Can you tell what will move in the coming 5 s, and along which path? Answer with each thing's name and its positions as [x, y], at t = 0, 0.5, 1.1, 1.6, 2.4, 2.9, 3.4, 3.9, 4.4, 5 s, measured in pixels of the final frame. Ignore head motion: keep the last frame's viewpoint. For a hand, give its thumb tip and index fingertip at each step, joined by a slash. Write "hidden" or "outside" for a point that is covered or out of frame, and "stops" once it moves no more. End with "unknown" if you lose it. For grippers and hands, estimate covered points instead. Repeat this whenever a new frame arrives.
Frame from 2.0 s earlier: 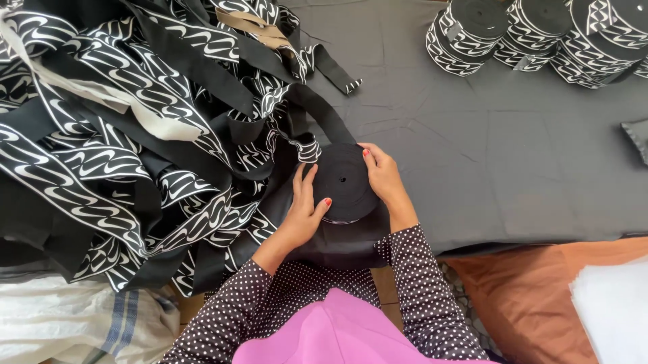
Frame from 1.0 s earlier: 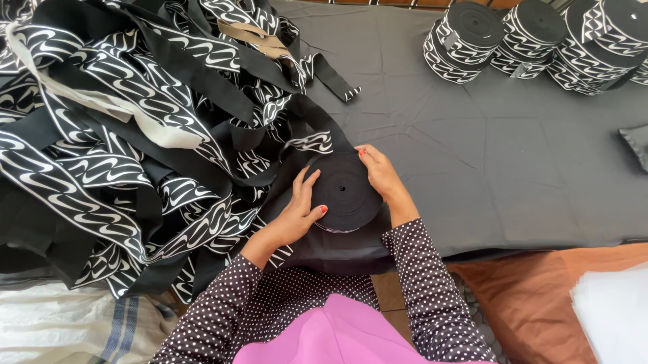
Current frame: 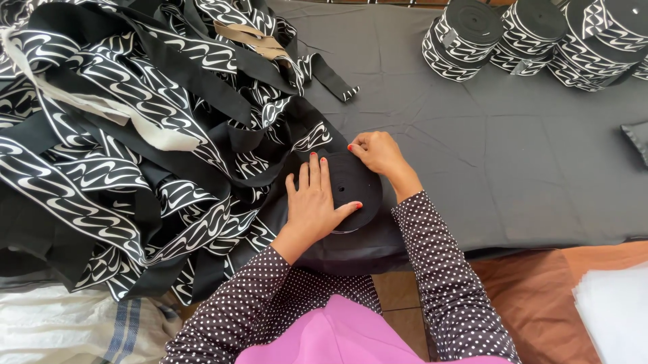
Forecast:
loose black-and-white patterned elastic strip: [312, 116] [312, 116] [311, 126] [312, 125] [311, 129] [315, 132] [312, 134] [312, 136] [318, 141] [309, 138]
left hand: [360, 207]/[323, 162] [361, 206]/[323, 162] [354, 215]/[342, 163] [344, 197]/[320, 166] [342, 194]/[340, 153] [342, 194]/[319, 164] [339, 192]/[329, 153] [333, 186]/[309, 152] [343, 195]/[327, 158] [308, 158]/[312, 140]
right hand: [351, 148]/[351, 150] [368, 158]/[357, 153] [351, 156]/[341, 152] [353, 156]/[342, 152] [352, 154]/[342, 152] [354, 152]/[344, 148] [352, 152]/[340, 148] [346, 150]/[336, 152] [362, 159]/[352, 154] [356, 154]/[347, 151]

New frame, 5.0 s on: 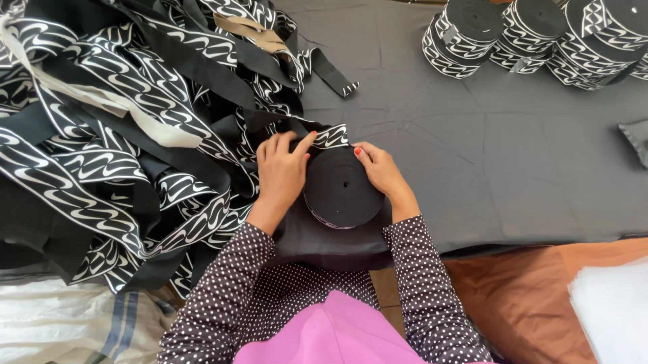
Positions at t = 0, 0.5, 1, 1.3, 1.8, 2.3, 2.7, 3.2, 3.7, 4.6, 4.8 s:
loose black-and-white patterned elastic strip: [309, 133] [251, 169] [254, 162] [254, 162] [254, 162] [254, 162] [254, 162] [254, 162] [254, 162] [281, 138] [279, 139]
left hand: [308, 154]/[312, 135] [209, 188]/[218, 178] [281, 215]/[306, 175] [279, 201]/[299, 181] [333, 203]/[310, 164] [360, 224]/[344, 179] [360, 234]/[347, 179] [362, 233]/[336, 168] [366, 233]/[338, 167] [308, 149]/[308, 152] [309, 158]/[308, 158]

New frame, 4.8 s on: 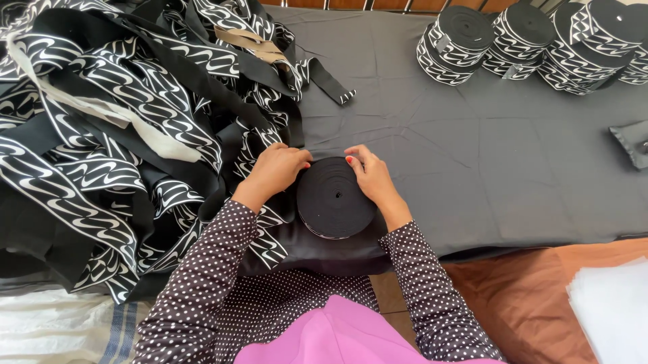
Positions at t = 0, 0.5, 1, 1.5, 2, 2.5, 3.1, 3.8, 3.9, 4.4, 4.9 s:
black roll of patterned elastic band: [337, 197] [336, 198] [335, 200] [338, 199] [347, 195] [346, 196] [349, 196] stops
loose black-and-white patterned elastic strip: [277, 146] [276, 149] [275, 153] [271, 152] [275, 156] [278, 155] [295, 137] [270, 130] [276, 132] [304, 181] [297, 174]
left hand: [307, 164]/[306, 163] [307, 169]/[303, 170] [307, 168]/[301, 168] [303, 173]/[297, 170] [310, 176]/[310, 169] [308, 178]/[311, 160] [322, 227]/[331, 198] [261, 128]/[248, 121] [276, 129]/[260, 129] [363, 193]/[363, 195] [306, 168]/[294, 144]
right hand: [349, 157]/[345, 152] [345, 162]/[350, 138] [317, 183]/[330, 152] [300, 197]/[310, 160] [316, 179]/[334, 149] [313, 182]/[325, 165] [336, 164]/[345, 160] [348, 165]/[357, 165] stops

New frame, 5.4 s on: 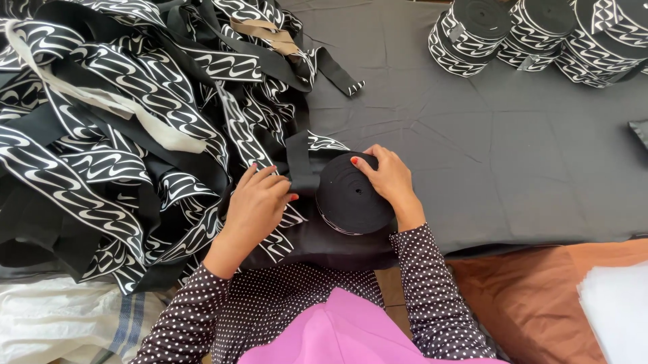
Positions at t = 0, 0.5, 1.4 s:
loose black-and-white patterned elastic strip: [289, 184] [308, 206] [278, 138]
left hand: [295, 196]/[287, 191] [389, 245]/[390, 250] [267, 148]/[228, 127]

